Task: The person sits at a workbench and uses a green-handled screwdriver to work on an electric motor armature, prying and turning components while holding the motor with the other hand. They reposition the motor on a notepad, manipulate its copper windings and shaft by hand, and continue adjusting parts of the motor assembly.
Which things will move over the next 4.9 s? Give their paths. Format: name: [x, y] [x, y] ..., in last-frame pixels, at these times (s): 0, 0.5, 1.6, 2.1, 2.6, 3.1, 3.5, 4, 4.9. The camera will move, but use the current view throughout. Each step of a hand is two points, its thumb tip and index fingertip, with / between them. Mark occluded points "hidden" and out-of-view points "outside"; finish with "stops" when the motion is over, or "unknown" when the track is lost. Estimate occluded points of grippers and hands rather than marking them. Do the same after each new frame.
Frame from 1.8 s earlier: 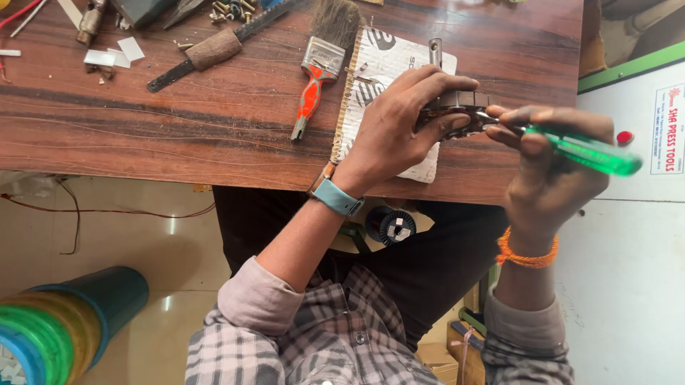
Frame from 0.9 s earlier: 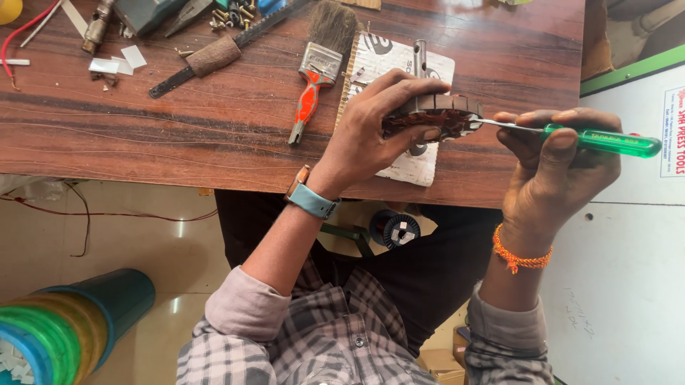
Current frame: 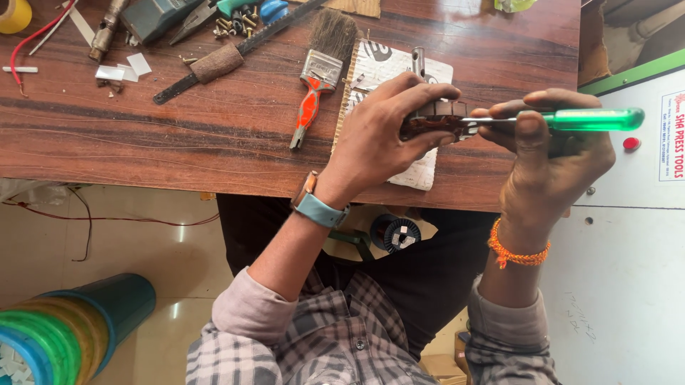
green-handled screwdriver: [553, 120] [532, 137] [500, 122] [485, 88] stops
left hand: [450, 143]/[454, 91] [451, 132]/[455, 91] [430, 134]/[430, 20] [420, 125]/[448, 82] [401, 105]/[391, 84] [390, 166]/[381, 156] [413, 187]/[414, 173] [388, 170]/[377, 162] [389, 178]/[423, 114]
right hand: [527, 114]/[534, 96] [509, 118]/[509, 113] [486, 122]/[502, 119] [454, 153]/[469, 121] [442, 147]/[466, 125] [449, 148]/[466, 126] [461, 185]/[446, 169] [443, 152]/[437, 138] [488, 98]/[458, 81]

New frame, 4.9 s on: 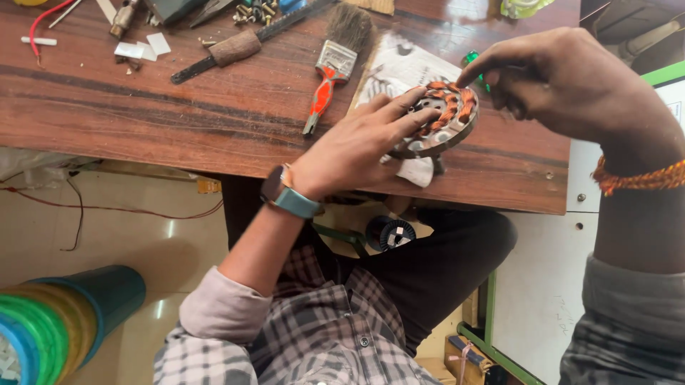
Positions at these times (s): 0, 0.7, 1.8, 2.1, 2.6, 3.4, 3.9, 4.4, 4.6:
green-handled screwdriver: [487, 86] [487, 86] [487, 86] [487, 86] [480, 80] [590, 120] [517, 139] [516, 133] [507, 141]
motor armature with copper windings: [433, 120] [429, 119] [417, 121] [415, 121] [416, 117] [431, 89] [431, 89] [435, 91] [436, 92]
left hand: [398, 167]/[436, 104] [423, 142]/[439, 97] [408, 150]/[442, 109] [404, 143]/[443, 107] [421, 138]/[437, 105] [428, 101]/[454, 66] [444, 117]/[467, 71] [451, 118]/[466, 75] [449, 110]/[465, 75]
right hand: [499, 91]/[471, 74] [464, 96]/[445, 76] [456, 147]/[434, 145] [472, 128]/[473, 109] [482, 96]/[486, 62] [574, 123]/[593, 110] [500, 137]/[529, 128] [496, 125]/[521, 117] [482, 127]/[506, 120]

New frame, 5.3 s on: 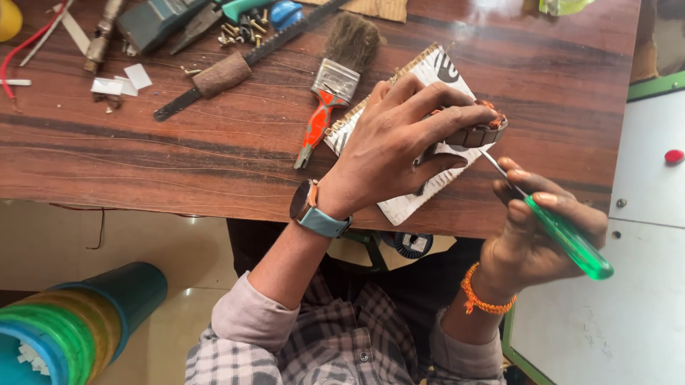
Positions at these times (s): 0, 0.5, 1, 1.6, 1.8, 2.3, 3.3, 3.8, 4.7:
green-handled screwdriver: [542, 212] [528, 205] [587, 208] [561, 151] [555, 141] [589, 131] [515, 162] stops
left hand: [464, 164]/[496, 110] [477, 153]/[493, 113] [479, 162]/[487, 70] [484, 161]/[485, 117] [485, 157]/[489, 114] [478, 156]/[491, 112] [444, 134]/[475, 102] [450, 171]/[457, 119] [451, 141]/[459, 109]
right hand: [521, 197]/[553, 192] [503, 190]/[527, 184] [568, 186]/[588, 177] [510, 128]/[543, 116] [509, 126]/[538, 113] [544, 118]/[565, 104] [545, 152]/[543, 152] [484, 175]/[483, 160] [460, 166]/[469, 161]

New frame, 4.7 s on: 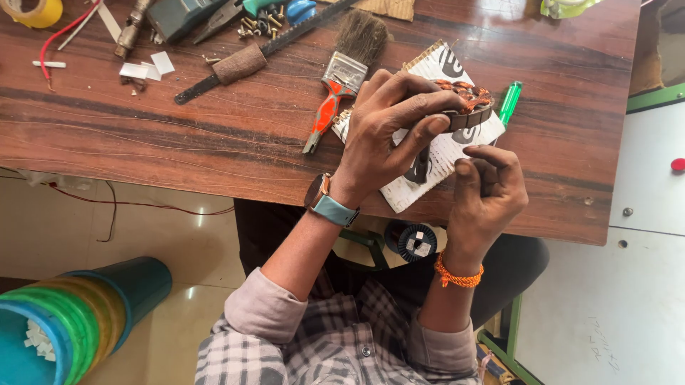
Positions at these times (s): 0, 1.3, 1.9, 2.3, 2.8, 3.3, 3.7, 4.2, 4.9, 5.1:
green-handled screwdriver: [503, 120] [503, 120] [635, 197] [540, 197] [534, 212] [521, 192] [506, 190] [509, 189] [518, 171] [512, 174]
motor armature with copper windings: [446, 109] [452, 112] [451, 112] [452, 113] [461, 120] [456, 118] stops
left hand: [451, 125]/[460, 95] [468, 146]/[473, 95] [456, 151]/[472, 96] [458, 145]/[470, 96] [488, 145]/[515, 99] [477, 152]/[489, 102] [468, 146]/[482, 95] [484, 142]/[497, 105] [478, 145]/[477, 106] [482, 148]/[479, 106]
right hand: [461, 154]/[470, 150] [523, 95]/[541, 81] [647, 182]/[646, 173] [536, 183]/[582, 151] [615, 219]/[644, 198] [543, 179]/[634, 179] [531, 181]/[581, 169] [480, 183]/[507, 157] [497, 167]/[534, 143] [494, 170]/[522, 154]

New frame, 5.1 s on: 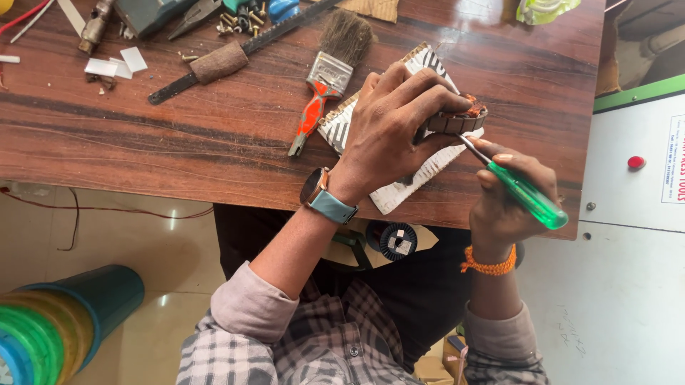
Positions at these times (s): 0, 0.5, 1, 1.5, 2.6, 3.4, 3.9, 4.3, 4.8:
green-handled screwdriver: [510, 179] [487, 196] [523, 187] [490, 182] [503, 184] [473, 196] [506, 200] [532, 182] [510, 188]
left hand: [467, 150]/[465, 108] [462, 141]/[469, 106] [466, 144]/[471, 108] [461, 145]/[469, 105] [458, 149]/[469, 107] [462, 139]/[472, 106] [454, 138]/[469, 103] stops
right hand: [480, 171]/[505, 156] [469, 180]/[484, 156] [517, 176]/[520, 154] [491, 178]/[492, 158] [493, 178]/[509, 162] [468, 183]/[476, 170] [484, 159]/[496, 145] [502, 133]/[508, 115] [497, 165]/[507, 148]

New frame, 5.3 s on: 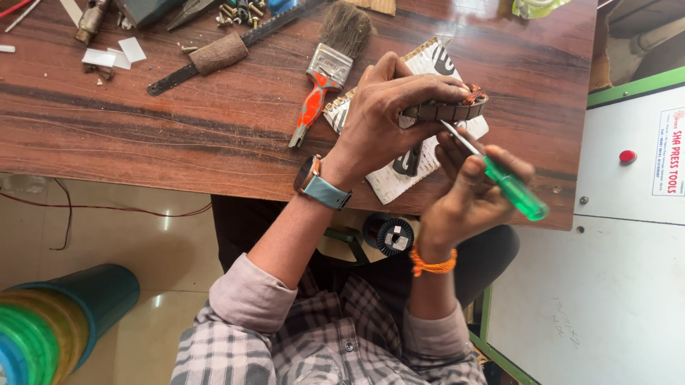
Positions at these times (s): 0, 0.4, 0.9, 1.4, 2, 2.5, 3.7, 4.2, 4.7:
green-handled screwdriver: [491, 169] [526, 122] [507, 167] [492, 164] [478, 177] [526, 118] [565, 144] [517, 170] [492, 168]
motor armature with copper windings: [441, 107] [437, 109] [443, 107] [442, 106] [440, 105] [437, 105] [450, 104] stops
right hand: [477, 155]/[492, 145] [492, 116]/[502, 100] [489, 163]/[511, 150] [479, 159]/[491, 151] [452, 163]/[470, 157] [484, 120]/[500, 107] [556, 148]/[568, 126] [507, 167]/[529, 138] [472, 160]/[481, 132]

